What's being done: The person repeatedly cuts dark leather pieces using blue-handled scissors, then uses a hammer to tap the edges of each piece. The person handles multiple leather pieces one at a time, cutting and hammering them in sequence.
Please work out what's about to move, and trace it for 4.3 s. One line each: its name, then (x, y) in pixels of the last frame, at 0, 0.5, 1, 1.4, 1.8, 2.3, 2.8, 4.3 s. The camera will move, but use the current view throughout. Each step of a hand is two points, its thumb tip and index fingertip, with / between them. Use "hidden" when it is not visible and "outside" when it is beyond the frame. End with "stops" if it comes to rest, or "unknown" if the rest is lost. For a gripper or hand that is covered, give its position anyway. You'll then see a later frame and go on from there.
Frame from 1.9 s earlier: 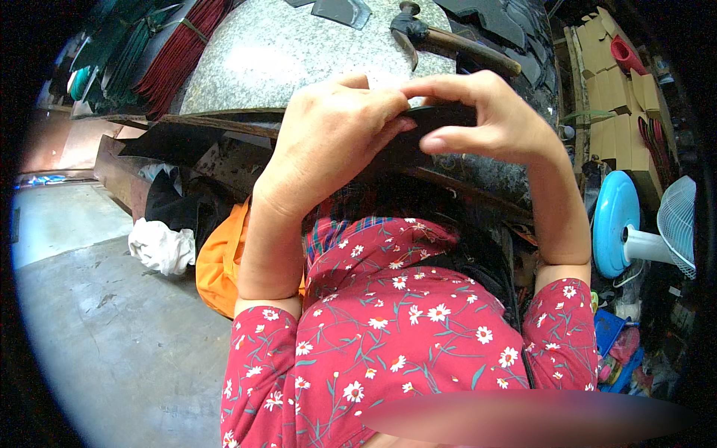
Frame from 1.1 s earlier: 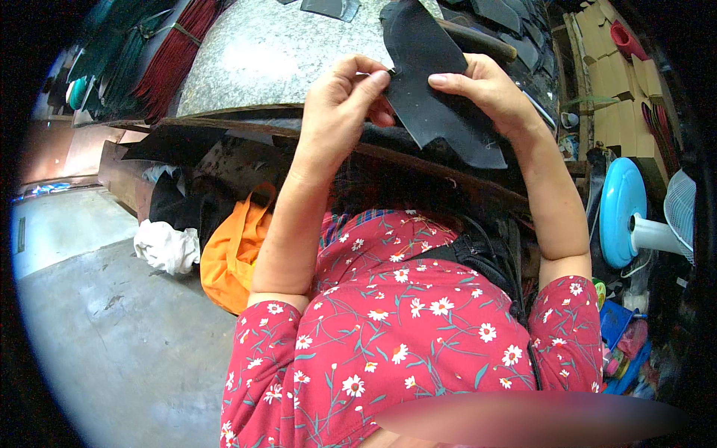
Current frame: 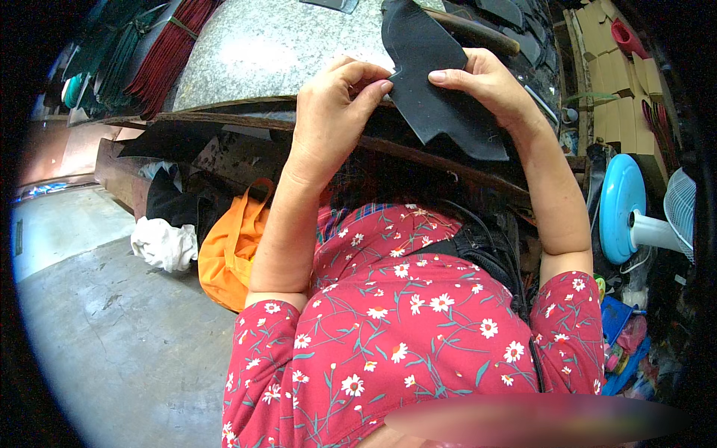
dark notched leather piece: (431, 90) (431, 104) (429, 101) (407, 104) (376, 109) (379, 102) (390, 98) (425, 49)
left hand: (382, 85)/(381, 77) (379, 91)/(380, 84) (393, 79)/(389, 70) (374, 87)/(369, 82) (348, 92)/(343, 87) (359, 75)/(359, 67) (369, 71)/(364, 66) (414, 97)/(419, 78)
right hand: (430, 81)/(420, 80) (430, 84)/(419, 79) (425, 79)/(412, 66) (444, 67)/(417, 79) outside (405, 69)/(398, 72) (405, 70)/(397, 75) (468, 114)/(458, 88)

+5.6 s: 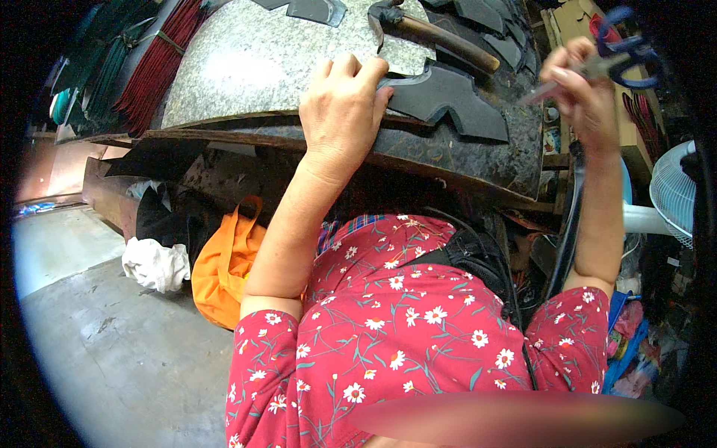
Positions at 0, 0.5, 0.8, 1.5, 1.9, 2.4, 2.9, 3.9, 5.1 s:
dark notched leather piece: (439, 96) (420, 104) (419, 103) (415, 106) (412, 105) stops
blue-handled scissors: (596, 67) (490, 96) (487, 120) (482, 127) (477, 132) (472, 139) (475, 131) (476, 123) (479, 115)
left hand: (389, 88)/(379, 71) (386, 84)/(380, 64) (388, 95)/(389, 84) (389, 97)/(390, 86) (388, 98)/(390, 86) (384, 94)/(383, 80) (388, 97)/(384, 87) (386, 99)/(381, 91) (378, 99)/(377, 94)
right hand: (557, 68)/(562, 61) (433, 74)/(439, 64) (440, 101)/(443, 94) (437, 108)/(440, 101) (432, 109)/(434, 103) (428, 111)/(431, 109) (429, 111)/(433, 104) (428, 108)/(431, 102) (429, 104)/(431, 102)

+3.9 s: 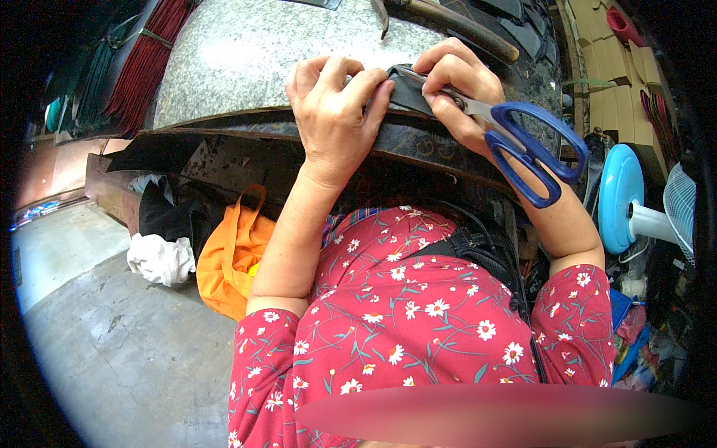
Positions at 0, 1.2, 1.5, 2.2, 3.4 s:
dark notched leather piece: (411, 94) (410, 96) (408, 94) (442, 82) (384, 106)
blue-handled scissors: (484, 114) (488, 106) (485, 102) (518, 36) (522, 44)
left hand: (387, 85)/(381, 78) (378, 86)/(377, 81) (380, 87)/(374, 83) (359, 81)/(359, 74) (351, 71)/(351, 70)
right hand: (432, 96)/(435, 90) (434, 92)/(436, 90) (428, 96)/(429, 91) (520, 49)/(533, 45) (376, 57)/(356, 55)

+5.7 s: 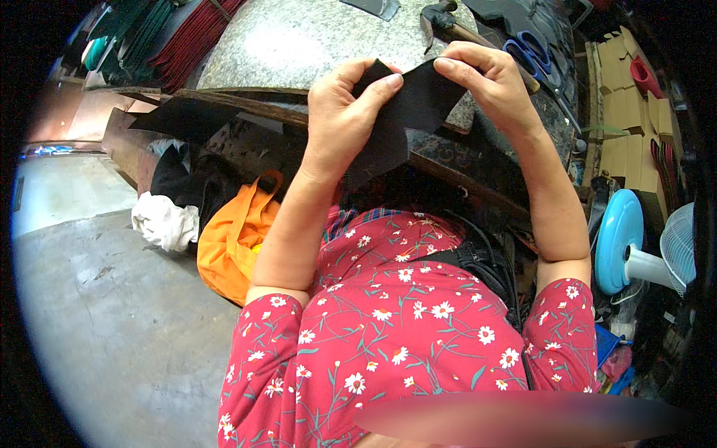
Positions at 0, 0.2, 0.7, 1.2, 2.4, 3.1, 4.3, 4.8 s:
dark notched leather piece: (403, 114) (401, 111) (392, 113) (378, 51) (381, 80) stops
wooden-handled claw hammer: (468, 40) (468, 40) (468, 40) (468, 40) (465, 37) (460, 31) (506, 72) (502, 90)
left hand: (396, 80)/(397, 77) (394, 74)/(391, 80) (373, 63)/(383, 71) (382, 76)/(393, 76) (347, 87)/(336, 65) (345, 82)/(340, 68) stops
right hand: (436, 66)/(435, 70) (431, 69)/(431, 73) (426, 75)/(425, 77) (413, 103)/(403, 75) (464, 44)/(470, 19) (468, 44)/(457, 19) (514, 84)/(506, 58) (508, 97)/(500, 73)

